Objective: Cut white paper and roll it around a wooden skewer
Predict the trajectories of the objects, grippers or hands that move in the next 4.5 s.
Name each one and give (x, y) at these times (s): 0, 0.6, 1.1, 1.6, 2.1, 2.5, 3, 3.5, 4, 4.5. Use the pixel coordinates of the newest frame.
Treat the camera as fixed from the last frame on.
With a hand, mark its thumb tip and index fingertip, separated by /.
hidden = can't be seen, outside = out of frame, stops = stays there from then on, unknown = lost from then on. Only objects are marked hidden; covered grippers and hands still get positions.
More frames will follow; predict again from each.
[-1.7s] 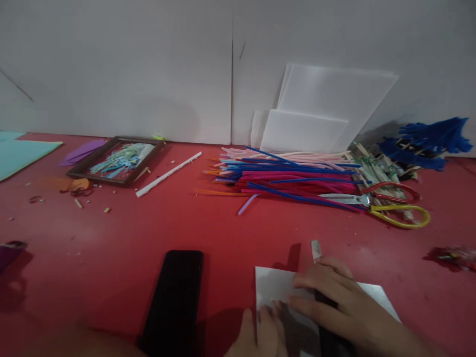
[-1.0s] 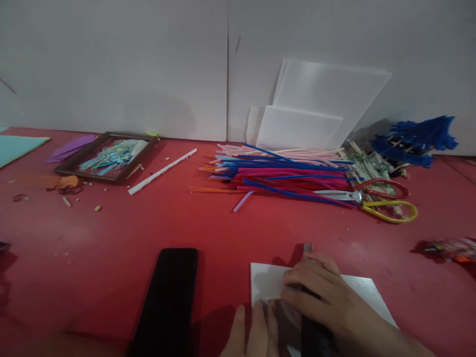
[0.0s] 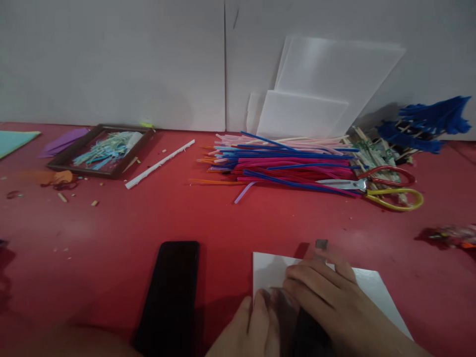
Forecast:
black and green utility knife: (312, 312) (315, 319) (327, 249) (319, 236) stops
left hand: (274, 329)/(282, 305) (287, 350)/(286, 317) (281, 345)/(291, 328) outside/(282, 339) (276, 346)/(281, 325) (275, 337)/(283, 316) (280, 338)/(284, 318) (280, 336)/(284, 319) (279, 335)/(282, 319) (277, 333)/(284, 321)
right hand: (297, 296)/(281, 294) (295, 292)/(286, 301) (320, 249)/(305, 227) (292, 281)/(284, 264) (287, 286)/(284, 298) (287, 285)/(280, 293) (286, 284)/(281, 294) (288, 284)/(281, 295) stops

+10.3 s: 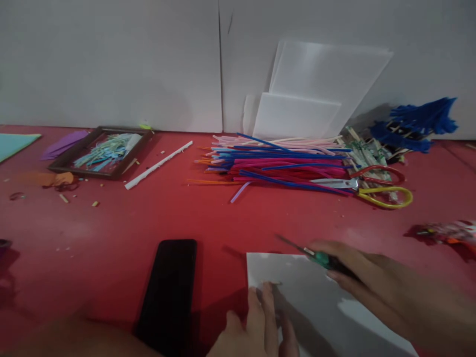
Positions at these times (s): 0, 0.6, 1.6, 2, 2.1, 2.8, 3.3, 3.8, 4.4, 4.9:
black and green utility knife: (338, 265) (326, 275) (329, 279) (329, 280) (327, 281) (330, 279) (334, 280) stops
right hand: (332, 279)/(307, 255) (343, 285)/(291, 277) (342, 291)/(294, 285) (338, 295)/(293, 288) (342, 295)/(294, 288) (350, 290)/(296, 285) (353, 289)/(300, 287) (354, 288)/(302, 287) (354, 287)/(304, 288) (359, 289)/(306, 291)

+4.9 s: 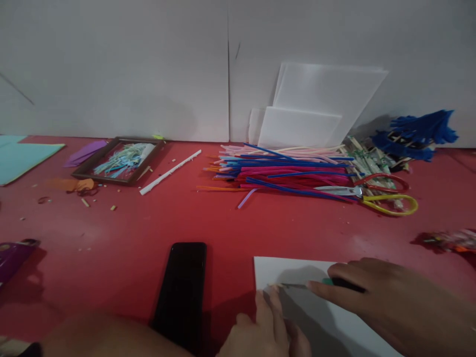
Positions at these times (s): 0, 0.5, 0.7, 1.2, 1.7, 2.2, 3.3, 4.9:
black and green utility knife: (345, 285) (373, 273) (354, 251) (349, 238) (358, 236) stops
white paper sheet: (326, 311) (326, 311) (326, 311) (326, 311) (326, 311) (333, 305) (291, 287) (291, 277)
short wooden stick piece: hidden (282, 286) hidden hidden hidden (229, 221) (229, 218) hidden
right hand: (367, 294)/(314, 295) (371, 284)/(324, 272) (341, 247)/(308, 232) (334, 235)/(311, 223) (335, 243)/(313, 233) (305, 265)/(317, 269) (300, 277)/(286, 250) (362, 127)/(361, 128)

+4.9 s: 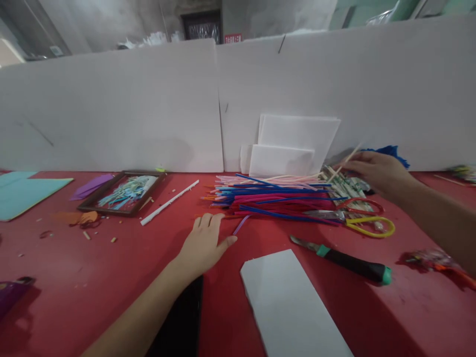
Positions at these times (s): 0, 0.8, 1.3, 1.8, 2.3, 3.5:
white paper sheet: (290, 307) (300, 316) (314, 327) (315, 334) (314, 335) (307, 349)
long wooden skewer: (345, 162) (324, 191) (314, 231) (330, 296) (289, 292) (290, 300)
left hand: (235, 236)/(224, 220) outside/(286, 301) outside/(289, 315) outside/(277, 327) (285, 338)/(284, 323) outside
right hand: (334, 160)/(335, 161) (314, 205)/(311, 202) (305, 237)/(306, 235) (314, 280)/(292, 278) (301, 294)/(284, 295) (318, 306)/(308, 306)

